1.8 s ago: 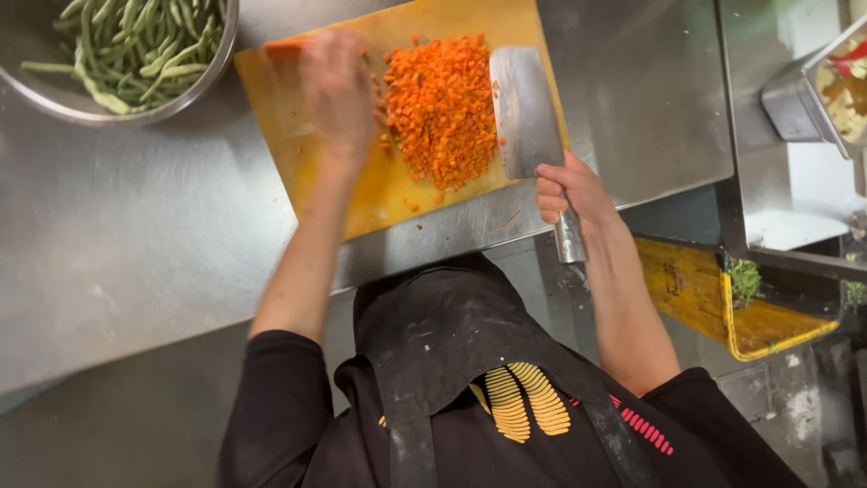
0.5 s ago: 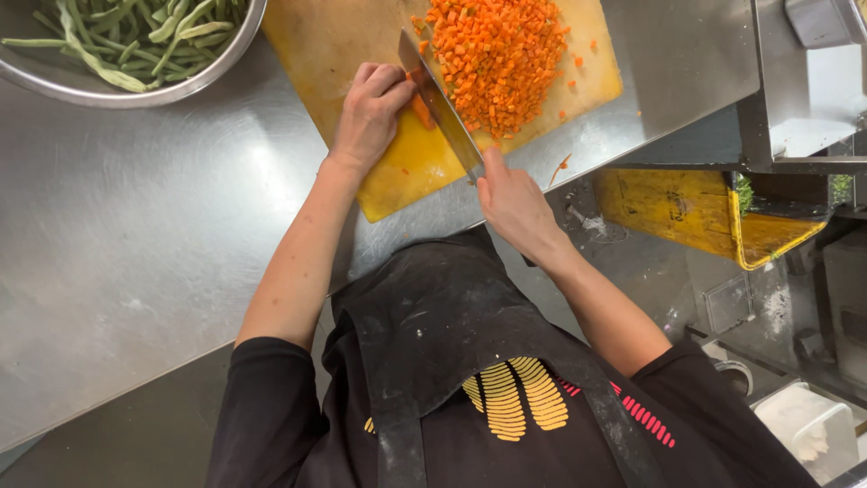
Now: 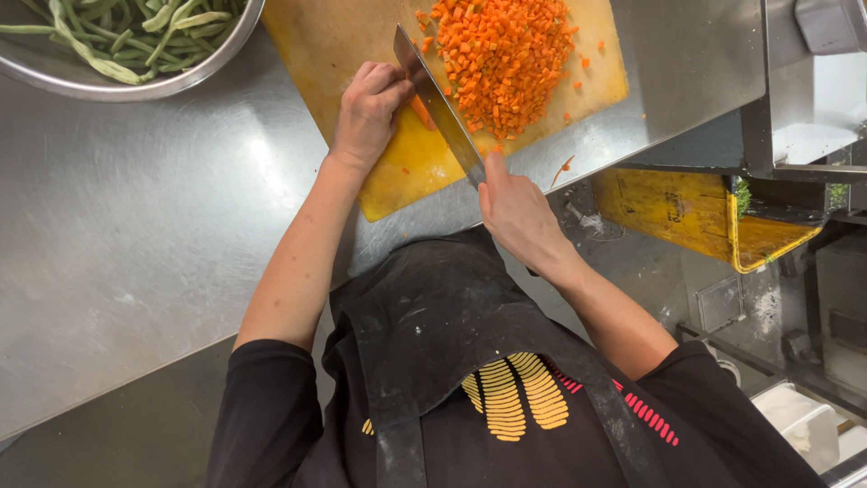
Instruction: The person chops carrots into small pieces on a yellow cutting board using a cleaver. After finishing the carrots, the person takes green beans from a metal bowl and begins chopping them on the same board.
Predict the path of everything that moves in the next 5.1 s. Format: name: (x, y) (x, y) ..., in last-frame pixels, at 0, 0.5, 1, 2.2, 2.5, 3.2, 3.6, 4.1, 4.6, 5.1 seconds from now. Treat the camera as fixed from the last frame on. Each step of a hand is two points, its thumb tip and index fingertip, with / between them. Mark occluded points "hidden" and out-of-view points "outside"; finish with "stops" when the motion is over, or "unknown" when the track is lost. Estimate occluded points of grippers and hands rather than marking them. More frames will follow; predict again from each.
steel cleaver: (442, 108) (423, 86) (433, 110) (406, 100) (448, 85) (460, 115) (423, 131) (414, 136) (409, 120) (397, 118)
carrot piece cut into sticks: (420, 110) (415, 107) (409, 115) (397, 126) (402, 121) (403, 130) (404, 135) stops
left hand: (401, 96)/(411, 88) (393, 99)/(402, 91) (388, 108)/(395, 93) (366, 122)/(377, 114) (380, 108)/(398, 92) (380, 115)/(390, 113) (376, 127)/(391, 119) (376, 128)/(388, 118) stops
right hand: (480, 184)/(493, 172) (461, 162)/(472, 140) (478, 176)/(489, 164) (450, 167)/(461, 152) (486, 162)/(499, 148) (493, 186)/(502, 181) (469, 195)/(480, 183) (469, 204)/(477, 194) (457, 190)/(468, 178) (451, 183)/(461, 172)

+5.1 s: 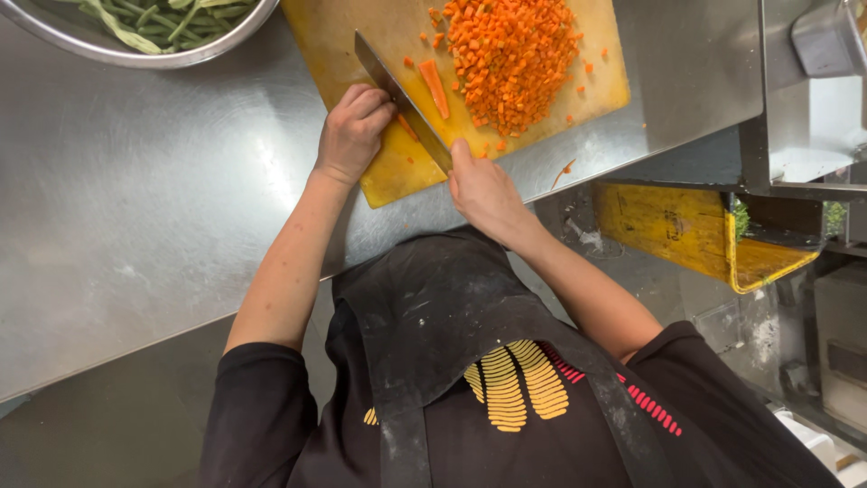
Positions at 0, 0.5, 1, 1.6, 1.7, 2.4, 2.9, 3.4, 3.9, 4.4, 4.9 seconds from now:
steel cleaver: (405, 106) (436, 86) (455, 83) (449, 76) (450, 77) (444, 88) (460, 68) (484, 70) (546, 79) (516, 89) (458, 106)
carrot piece cut into sticks: (405, 125) (409, 121) (434, 103) (435, 102) (435, 103) (431, 116) (434, 99) (432, 94) (437, 96) (434, 99) (419, 101)
left hand: (379, 117)/(392, 108) (389, 110)/(401, 102) (416, 88)/(433, 79) (422, 86)/(435, 78) (422, 86)/(433, 78) (419, 88)/(429, 83) (416, 87)/(421, 84) (396, 79)/(401, 66) (427, 92)/(441, 61) (442, 117)/(427, 81) (417, 134)/(400, 95)
right hand: (454, 173)/(464, 162) (474, 163)/(486, 147) (482, 159)/(495, 147) (477, 153)/(487, 142) (481, 154)/(492, 144) (471, 153)/(482, 134) (491, 142)/(500, 132) (507, 129)/(513, 120) (544, 146)/(552, 130) (523, 170)/(532, 164) (498, 184)/(504, 172)

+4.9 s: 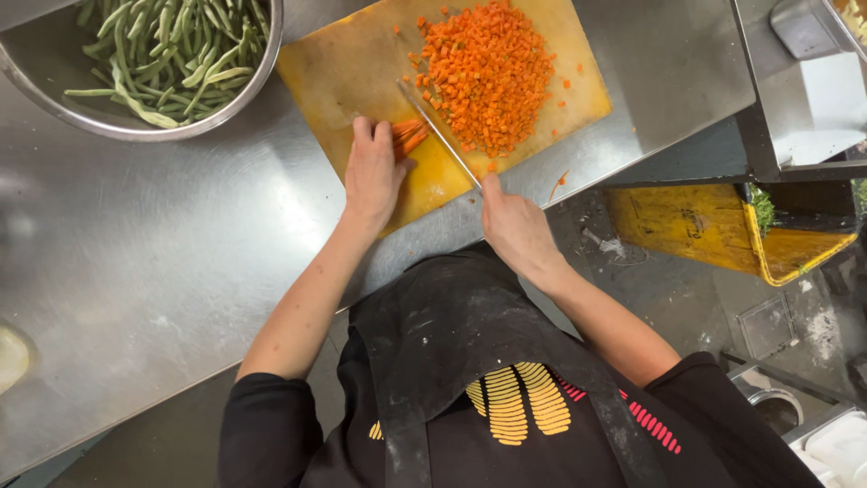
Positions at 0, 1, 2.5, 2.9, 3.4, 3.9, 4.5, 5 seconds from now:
steel cleaver: (442, 136) (457, 116) (406, 92) (413, 114) (412, 109) (405, 118) (402, 135) (400, 132)
carrot piece cut into sticks: (406, 136) (402, 126) (411, 141) (411, 147) (409, 149) (405, 149) (397, 162) (395, 166)
left hand: (408, 166)/(388, 133) (378, 101)/(403, 99) (405, 154)/(405, 148) (408, 155)/(407, 151) (410, 158)/(410, 152) (398, 168)/(397, 159) (396, 170)/(395, 162) (394, 182)/(390, 164)
right hand: (489, 202)/(493, 191) (482, 181)/(479, 156) (457, 149)/(460, 134) (452, 167)/(459, 153) (449, 172)/(460, 160) (453, 181)/(455, 165) (443, 189)/(449, 172) (439, 192)/(452, 175)

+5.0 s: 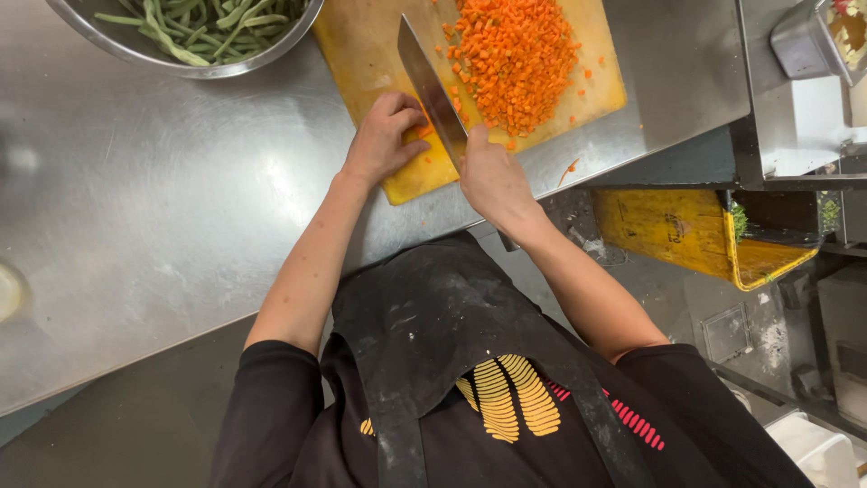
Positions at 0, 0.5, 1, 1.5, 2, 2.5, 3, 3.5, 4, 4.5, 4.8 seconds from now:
steel cleaver: (435, 95) (421, 89) (422, 88) (421, 88) (434, 113) (480, 75) stops
left hand: (421, 145)/(420, 127) (414, 136)/(415, 131) (413, 135)/(415, 130) (414, 131)/(415, 127) (264, 51)/(253, 27) outside (185, 5)/(159, 1) (192, 66)/(148, 28) (238, 69)/(164, 9) (180, 58)/(141, 30) (215, 87)/(144, 44)
right hand: (466, 158)/(481, 143) (460, 155)/(466, 141) (451, 153)/(465, 140) (447, 142)/(462, 127) (472, 165)/(475, 149) (494, 131)/(498, 127) stops

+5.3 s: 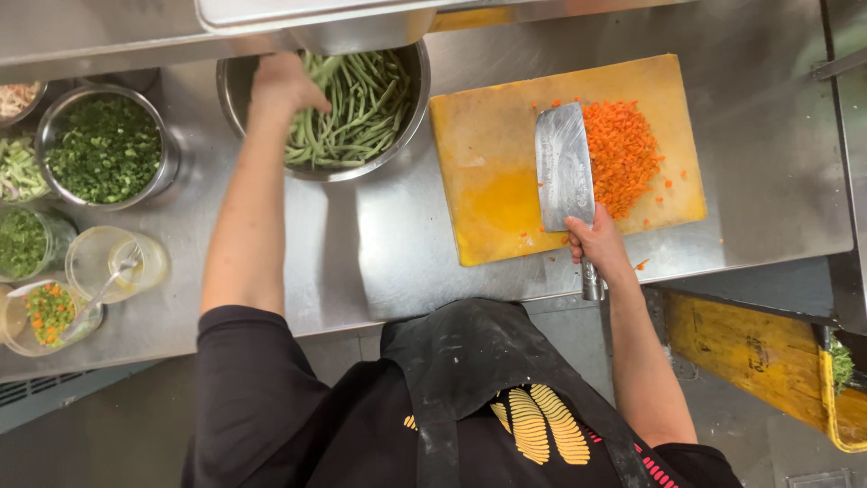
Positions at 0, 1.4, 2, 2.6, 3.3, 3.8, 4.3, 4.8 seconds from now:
steel cleaver: (565, 172) (523, 147) stops
bunch of green beans: (318, 70) (334, 82) (447, 239) (443, 255) (456, 263) (455, 259) (456, 265) (444, 262)
left hand: (326, 111)/(306, 93) (325, 108)/(316, 75) (463, 243)/(465, 222) (464, 256)/(468, 232) (475, 274)/(480, 245) (470, 270)/(475, 244) (471, 278)/(480, 257) (450, 232)/(467, 231)
right hand: (568, 220)/(574, 217) (592, 410)/(587, 402) (531, 190)/(530, 188) (463, 226)/(476, 221) (468, 238)/(462, 225) (482, 234)/(480, 213) (522, 167)/(521, 158) (466, 213)/(463, 204)

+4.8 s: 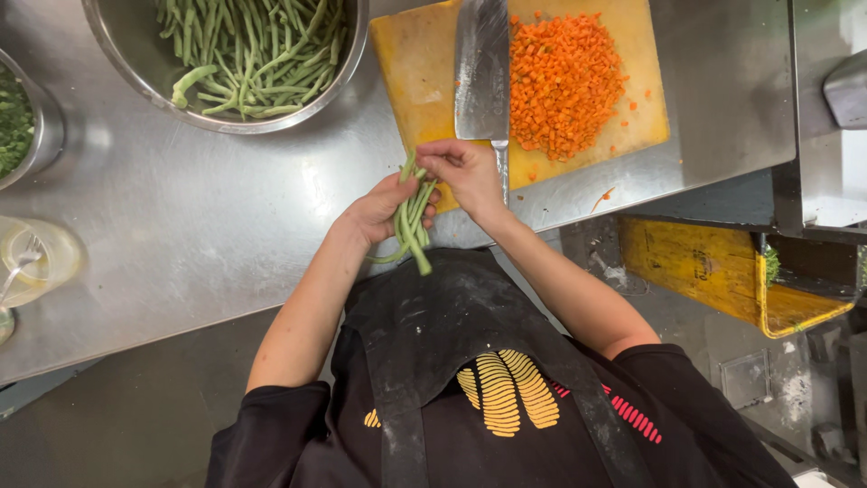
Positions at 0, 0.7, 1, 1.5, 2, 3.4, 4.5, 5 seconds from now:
steel cleaver: (482, 76) (482, 76) (510, 81) (506, 100) (501, 97) (505, 123) (520, 84) (511, 84)
bunch of green beans: (410, 214) (419, 150) (423, 119) (429, 112) (431, 110) (433, 111) (451, 117) (447, 119)
left hand: (413, 180)/(431, 178) (439, 177)/(427, 148) (452, 147)/(449, 110) (458, 133)/(457, 93) (457, 138)/(455, 89) (451, 136)/(452, 127) (489, 140)/(496, 129) (490, 146)/(495, 136)
right hand: (428, 158)/(424, 147) (473, 146)/(492, 117) (515, 161)/(531, 144) (509, 189)/(526, 167) (513, 184)/(528, 162) (527, 209)/(537, 190) (523, 169)/(542, 158) (523, 166)/(536, 157)

